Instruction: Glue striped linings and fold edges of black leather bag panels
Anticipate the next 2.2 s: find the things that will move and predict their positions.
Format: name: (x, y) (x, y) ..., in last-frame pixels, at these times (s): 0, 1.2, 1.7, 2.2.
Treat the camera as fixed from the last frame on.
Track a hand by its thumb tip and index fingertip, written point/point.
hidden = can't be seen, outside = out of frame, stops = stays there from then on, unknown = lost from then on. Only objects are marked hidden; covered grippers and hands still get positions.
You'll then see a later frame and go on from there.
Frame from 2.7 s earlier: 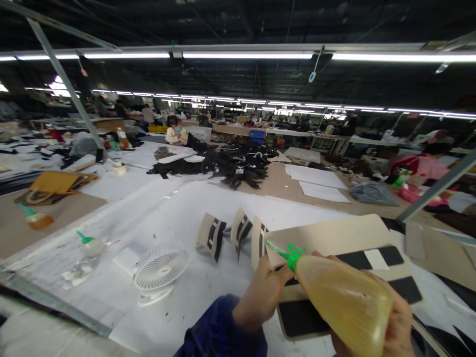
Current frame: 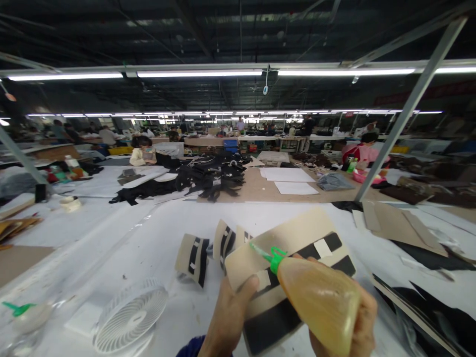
glue squeeze bottle with green nozzle: (318, 298) (330, 283) (353, 263) (353, 270)
beige bag panel with black stripes: (283, 273) (270, 285) (261, 287) (254, 289)
left hand: (259, 272)/(260, 261) (243, 284)/(241, 272) unknown
right hand: (305, 293)/(333, 280) (319, 276)/(345, 269) (335, 263)/(374, 263) (333, 270)/(374, 270)

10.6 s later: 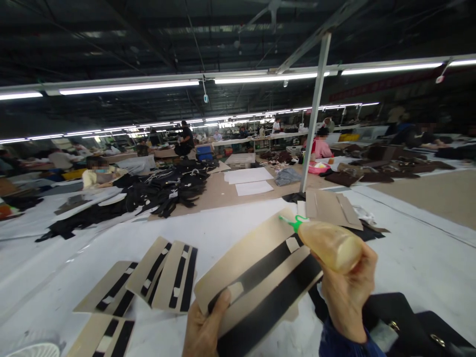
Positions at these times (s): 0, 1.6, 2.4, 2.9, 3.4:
glue squeeze bottle with green nozzle: (329, 245) (341, 252) (360, 282) (370, 298) (367, 314)
beige bag panel with black stripes: (259, 281) (254, 290) (233, 264) (199, 271) (207, 265)
left hand: (235, 290)/(227, 273) (222, 302)/(215, 292) (203, 280)/(203, 275) (198, 265)/(193, 264) (208, 308)/(202, 304)
right hand: (313, 248)/(343, 240) (320, 256)/(354, 246) unknown

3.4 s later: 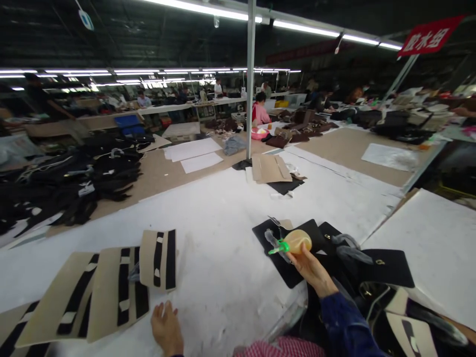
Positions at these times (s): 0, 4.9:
glue squeeze bottle with green nozzle: (296, 242) (247, 234)
left hand: (169, 298)/(162, 297) (178, 284)/(177, 265)
right hand: (299, 240)/(293, 238) (234, 242)/(254, 222)

